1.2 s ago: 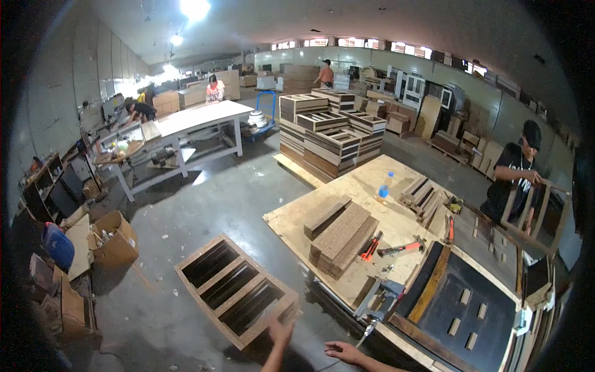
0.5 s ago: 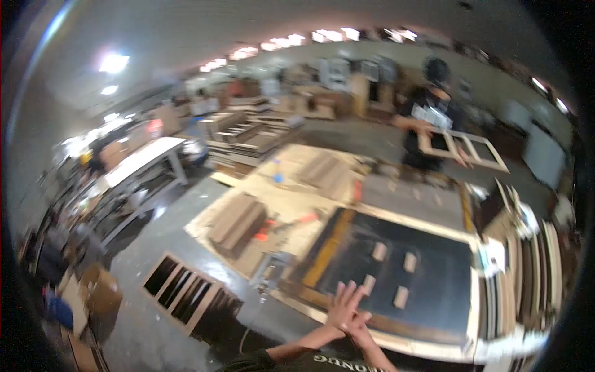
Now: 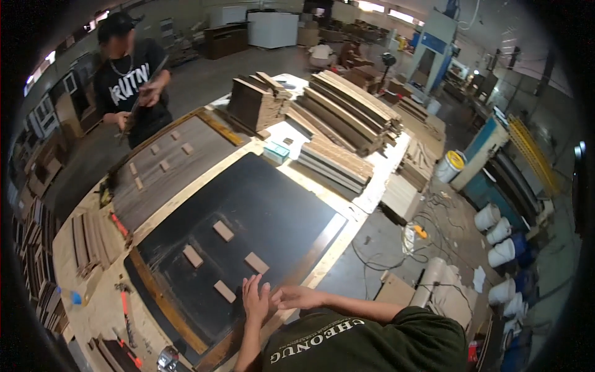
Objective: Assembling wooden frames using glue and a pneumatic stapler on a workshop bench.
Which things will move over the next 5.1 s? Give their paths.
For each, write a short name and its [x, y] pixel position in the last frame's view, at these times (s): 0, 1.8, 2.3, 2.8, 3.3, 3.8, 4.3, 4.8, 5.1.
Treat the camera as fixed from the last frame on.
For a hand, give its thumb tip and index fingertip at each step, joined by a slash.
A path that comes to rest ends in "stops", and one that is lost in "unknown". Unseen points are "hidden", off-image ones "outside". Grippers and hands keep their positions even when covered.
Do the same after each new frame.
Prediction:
short white-edged chipboard slat: hidden [250, 236] [211, 258] [208, 266] [205, 264] [216, 270] stops
short chipboard slat: hidden [262, 226] [258, 225] [246, 246] stops
long chipboard rail: hidden hidden hidden hidden hidden [318, 123] [318, 123] [322, 125] [345, 137]
long dark-edged chipboard rail: hidden hidden hidden hidden hidden [339, 123] [327, 122] [330, 123] [357, 134]
left hand: [268, 286]/[259, 276] [281, 247]/[262, 246] [239, 281]/[220, 276] [237, 290]/[217, 283] [229, 292]/[211, 284] [284, 260]/[266, 258] [315, 231]/[302, 226] stops
right hand: [279, 308]/[274, 303] [296, 246]/[291, 230] [293, 250]/[283, 231] [284, 277]/[264, 252] [289, 271]/[273, 248] [361, 162]/[359, 157] [328, 156]/[330, 148] [339, 164]/[339, 148] [372, 159]/[361, 155]

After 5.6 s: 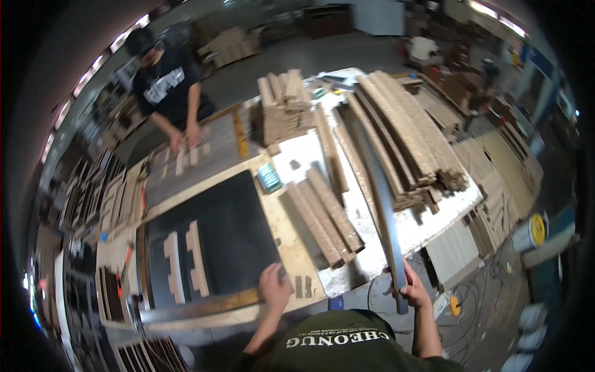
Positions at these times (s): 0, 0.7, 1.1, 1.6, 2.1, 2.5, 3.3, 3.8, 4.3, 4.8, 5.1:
long chipboard rail: [364, 195] [188, 237] [162, 265] [167, 218] [196, 215] [197, 208] stops
long dark-edged chipboard rail: [383, 206] [208, 239] [171, 240] [191, 242] [217, 256] [168, 290] [182, 300] [188, 300] [187, 298] [200, 302] [184, 300]
left hand: [289, 276]/[281, 265] [241, 262]/[239, 258] [175, 274]/[177, 272] [164, 233]/[161, 227] [183, 222]/[182, 214] [152, 288]/[155, 286] [154, 303]/[155, 307] [167, 324]/[168, 322] [177, 313]/[168, 302] [181, 303]/[177, 303] [179, 312]/[172, 306]
right hand: [402, 290]/[395, 256] [279, 292]/[256, 265] [231, 296]/[227, 255] [245, 307]/[261, 292] [263, 323]/[281, 310] [245, 309]/[246, 294] [237, 296]/[231, 286] [235, 294]/[231, 285] [244, 294]/[241, 282] [278, 285]/[276, 278] [234, 277]/[232, 267]

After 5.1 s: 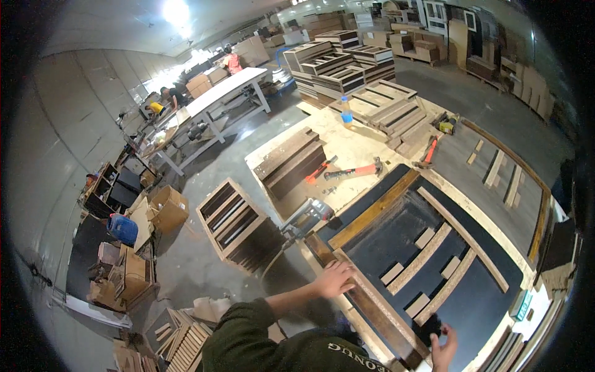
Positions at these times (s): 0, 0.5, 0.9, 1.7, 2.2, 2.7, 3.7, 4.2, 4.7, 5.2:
long dark-edged chipboard rail: [380, 300] [389, 312] [389, 312] [389, 312] [389, 312] [389, 312] [389, 312] [389, 312] [386, 309] [390, 314]
wide chipboard plank: hidden [276, 152] [276, 152] [278, 148] [341, 190] [393, 222] [379, 210] [374, 218] [375, 224] [375, 226]
wide chipboard plank: hidden [285, 159] [285, 159] [286, 154] [349, 208] [434, 332] [484, 314] [482, 320] stops
left hand: [350, 286]/[352, 273] [271, 233]/[265, 223] [275, 181]/[266, 160] [278, 177]/[271, 158] [303, 238]/[317, 209] [374, 243]/[373, 226] [356, 229]/[359, 209] [362, 232]/[360, 207] [376, 236]/[380, 217] [375, 236]/[379, 219]
right hand: [431, 337]/[439, 328] [348, 272]/[351, 265] [308, 244]/[310, 237] [301, 241]/[306, 233] [319, 218]/[339, 215] [429, 330]/[430, 328] [473, 318]/[488, 317] [446, 317]/[465, 314] [352, 273]/[359, 264] [345, 272]/[355, 263]

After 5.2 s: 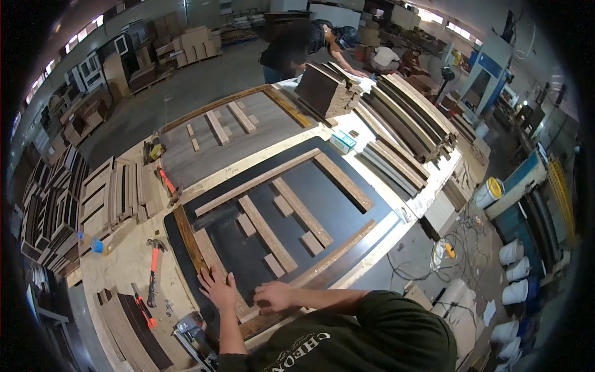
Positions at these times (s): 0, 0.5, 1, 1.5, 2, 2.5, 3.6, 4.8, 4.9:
left hand: [229, 275]/[212, 266] [228, 275]/[211, 266] [242, 272]/[225, 257] [244, 278]/[227, 265] [218, 330]/[193, 329] [214, 327]/[189, 330] [210, 326]/[194, 329] [211, 328]/[196, 332] [205, 334]/[193, 337]
right hand: [265, 312]/[256, 301] [269, 310]/[252, 301] [274, 308]/[249, 294] [271, 306]/[251, 292] [269, 303]/[246, 289] [267, 305]/[244, 291] [265, 306]/[244, 286] [263, 307]/[240, 289] [263, 308]/[240, 289]

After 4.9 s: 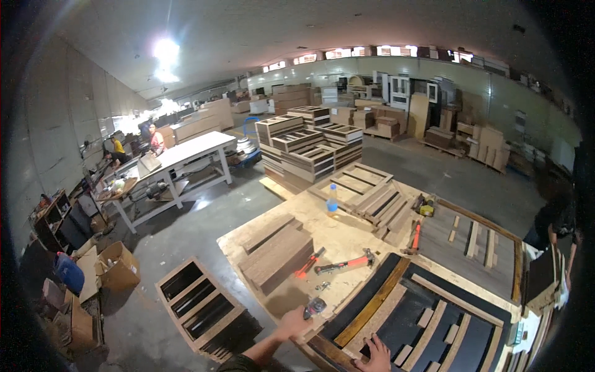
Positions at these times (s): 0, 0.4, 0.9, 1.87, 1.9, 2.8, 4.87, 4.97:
grey pneumatic stapler: [309, 313] [321, 313] [334, 331] [354, 331] [356, 331] [349, 336] outside outside
left hand: [311, 320]/[303, 310] [303, 333]/[301, 326] [300, 342]/[304, 326] [320, 344]/[325, 331] [321, 343]/[328, 332] [313, 344]/[321, 333] outside outside
right hand: [355, 360]/[368, 338] [350, 365]/[364, 338] [352, 364]/[367, 338] [350, 364]/[366, 336] [350, 364]/[365, 337] [349, 363]/[364, 337] outside/[403, 361] outside/[404, 361]

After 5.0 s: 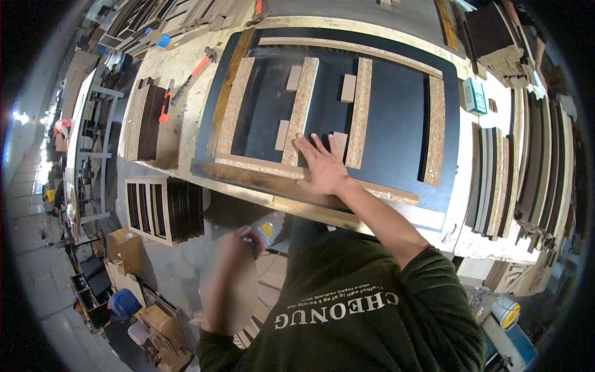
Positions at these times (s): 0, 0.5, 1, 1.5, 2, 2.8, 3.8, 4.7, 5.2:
grey pneumatic stapler: [262, 233] [253, 180] [256, 173] [258, 173] [264, 174] [255, 203] [308, 175] [318, 178] [292, 154]
left hand: [255, 248]/[244, 234] [247, 189]/[247, 174] [251, 183]/[254, 163] [250, 183]/[250, 162] [256, 184]/[257, 161] [250, 217]/[248, 194] [303, 187]/[303, 165] [308, 193]/[311, 166] [292, 171]/[291, 144]

